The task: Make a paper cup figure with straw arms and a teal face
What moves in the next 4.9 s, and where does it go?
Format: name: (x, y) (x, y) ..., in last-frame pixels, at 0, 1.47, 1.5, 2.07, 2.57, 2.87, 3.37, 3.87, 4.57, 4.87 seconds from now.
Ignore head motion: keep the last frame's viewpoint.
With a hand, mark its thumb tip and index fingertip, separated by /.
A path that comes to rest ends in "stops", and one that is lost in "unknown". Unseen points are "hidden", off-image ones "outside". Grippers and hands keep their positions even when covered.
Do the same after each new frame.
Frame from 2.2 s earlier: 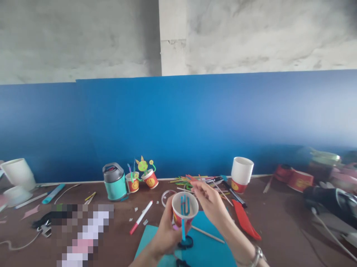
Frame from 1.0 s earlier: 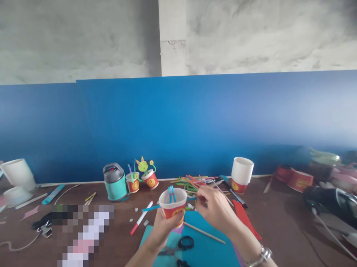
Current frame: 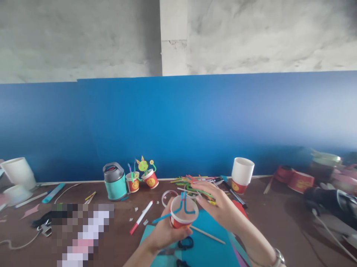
red paper cup with blue straw arms: (184, 213) (185, 215) (185, 215) (184, 215) (174, 204) (175, 204) (180, 212) (181, 210) (187, 213) (189, 228)
left hand: (192, 232)/(189, 211) (193, 235)/(190, 218) (193, 235)/(191, 217) (194, 231)/(189, 200) (185, 215)/(185, 209) (186, 214)/(185, 201) (189, 226)/(189, 218) (191, 224)/(190, 218) (173, 198)/(178, 196) (180, 205)/(182, 206)
right hand: (197, 198)/(190, 187) (193, 210)/(189, 213) (193, 211)/(189, 213) (191, 210)/(189, 215) (193, 199)/(192, 189) (190, 189)/(189, 196) (191, 192)/(192, 200) (190, 190)/(185, 189) (188, 190)/(184, 195) (184, 201)/(185, 207)

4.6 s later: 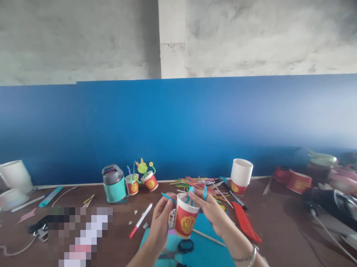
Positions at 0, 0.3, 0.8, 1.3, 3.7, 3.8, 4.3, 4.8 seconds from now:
red paper cup with blue straw arms: (186, 215) (189, 230) (189, 220) (190, 230) (184, 220) (184, 221) (184, 223) (173, 214)
left hand: (173, 200)/(177, 198) (180, 208)/(182, 209) (176, 201)/(178, 204) (179, 204)/(179, 213) (168, 193)/(181, 194) unknown
right hand: (188, 192)/(184, 197) (184, 204)/(185, 209) (185, 197)/(188, 204) (185, 222)/(182, 205) (187, 191)/(184, 200) (185, 192)/(184, 202) (181, 197)/(182, 210) (171, 227)/(171, 206)

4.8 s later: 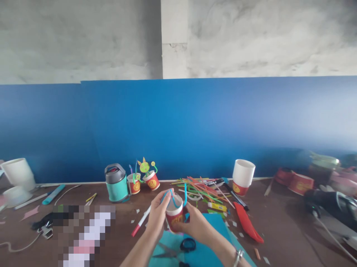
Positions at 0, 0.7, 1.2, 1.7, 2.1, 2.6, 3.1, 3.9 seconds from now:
red paper cup with blue straw arms: (176, 214) (162, 197) (156, 198) (156, 199) (155, 199) (155, 199) (155, 202) (156, 198)
small tape roll: (174, 221) (174, 221) (174, 221) (174, 221) (169, 218) (185, 208) (193, 208) (193, 208)
left hand: (168, 190)/(172, 189) (138, 204)/(139, 191) (138, 205)/(140, 194) (139, 204)/(141, 199) (138, 204)/(140, 199) (141, 210)/(141, 203) (158, 209)/(155, 196) (156, 195)/(155, 193)
right hand: (174, 226)/(174, 205) (160, 205)/(162, 193) (158, 207)/(161, 194) unknown

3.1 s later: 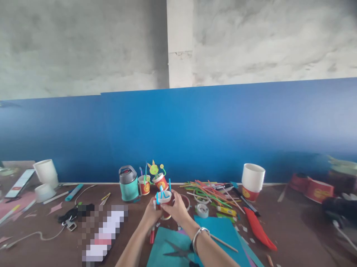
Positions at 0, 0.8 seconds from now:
left hand: (167, 209)/(164, 197) (165, 196)/(164, 194)

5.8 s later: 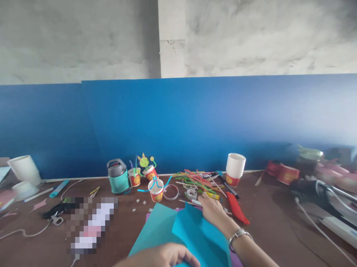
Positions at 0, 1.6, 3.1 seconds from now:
small tape roll: (191, 194) (176, 223) (176, 220)
dark teal paper sheet: (200, 237) hidden (179, 232)
right hand: (208, 207)/(199, 205) (176, 218)/(174, 211) (172, 199)/(173, 206)

